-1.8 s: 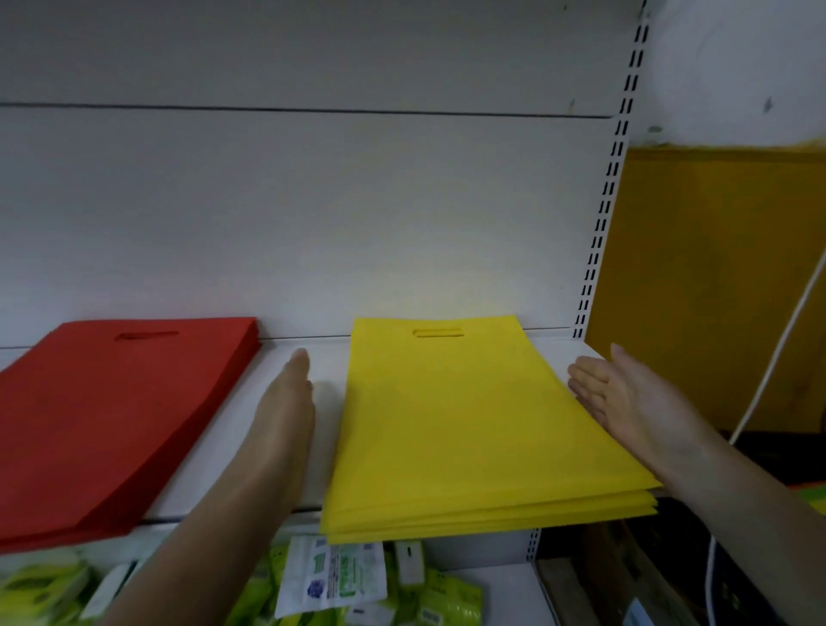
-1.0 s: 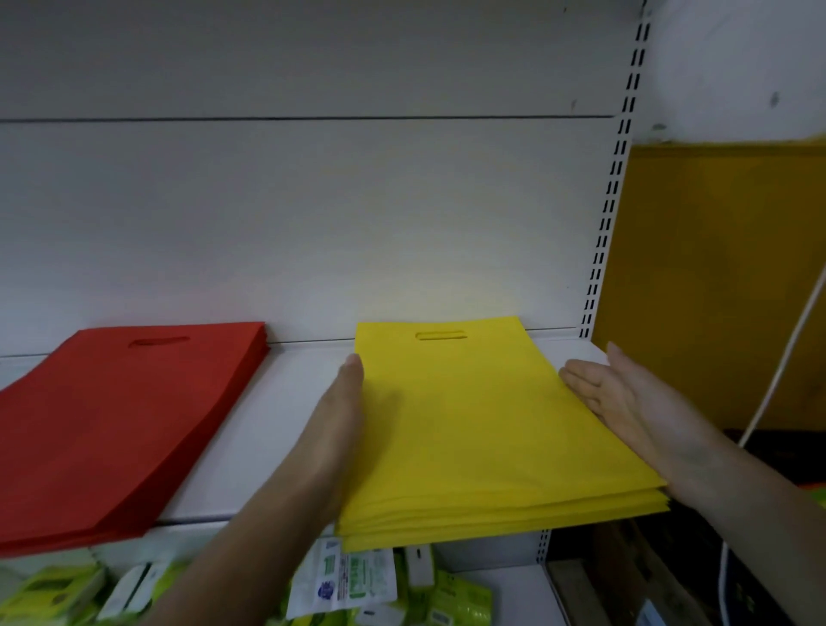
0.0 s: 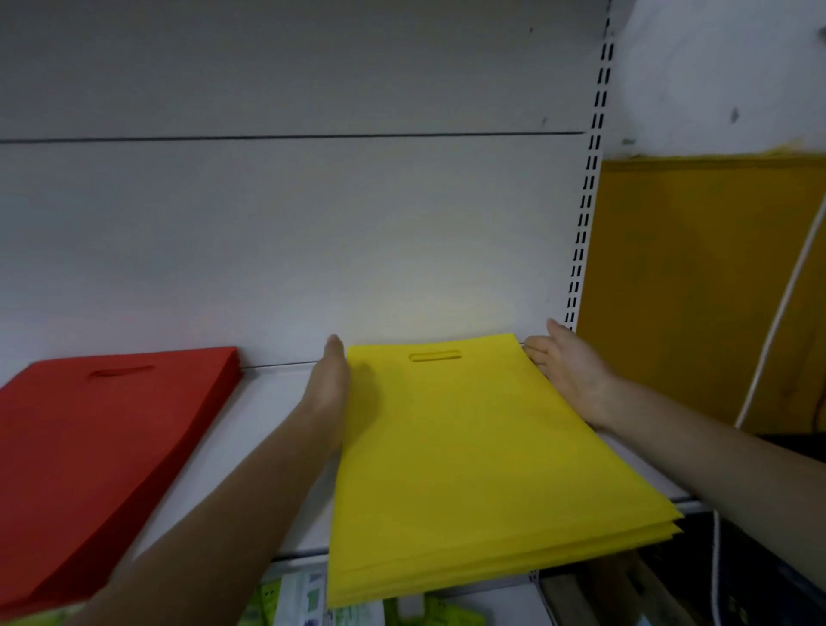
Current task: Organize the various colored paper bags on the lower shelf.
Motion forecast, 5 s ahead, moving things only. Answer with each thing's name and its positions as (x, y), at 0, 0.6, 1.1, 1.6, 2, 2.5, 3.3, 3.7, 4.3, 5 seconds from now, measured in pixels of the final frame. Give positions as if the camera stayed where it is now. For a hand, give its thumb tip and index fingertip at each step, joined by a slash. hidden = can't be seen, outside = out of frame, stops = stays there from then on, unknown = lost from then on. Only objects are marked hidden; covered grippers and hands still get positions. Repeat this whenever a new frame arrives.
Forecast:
left hand: (333, 321)/(347, 354) (327, 336)/(338, 358) (307, 389)/(313, 399) (363, 421)/(362, 392) (462, 581)/(472, 490) (447, 552)/(450, 529) (431, 544)/(439, 529) unknown
right hand: (544, 320)/(525, 343) (542, 317)/(522, 340) (711, 403)/(624, 367) (595, 494)/(555, 438) (581, 535)/(538, 485) (550, 542)/(513, 502) (559, 516)/(529, 503) unknown

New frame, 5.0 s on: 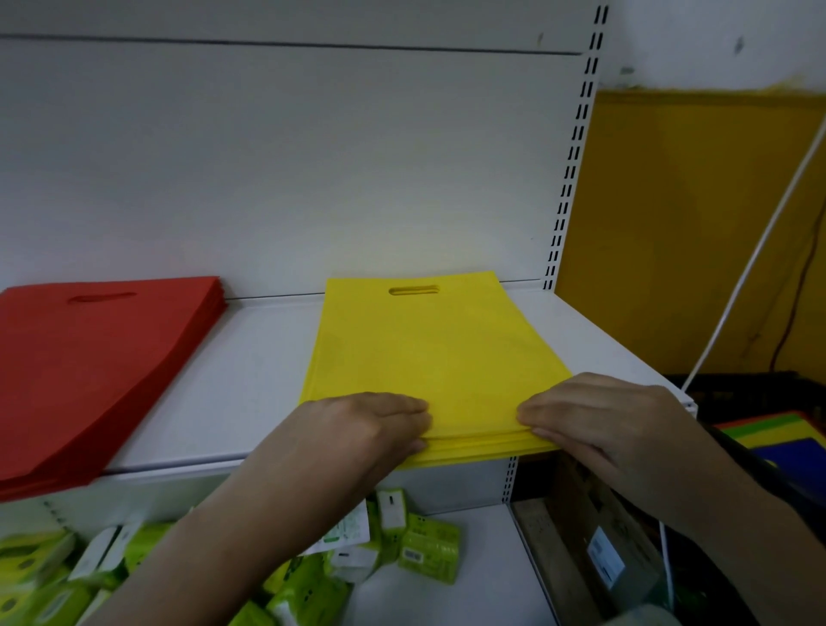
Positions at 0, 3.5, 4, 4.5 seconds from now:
left hand: (422, 452)/(432, 442) (387, 475)/(425, 424) (388, 479)/(434, 423) (433, 470)/(440, 440)

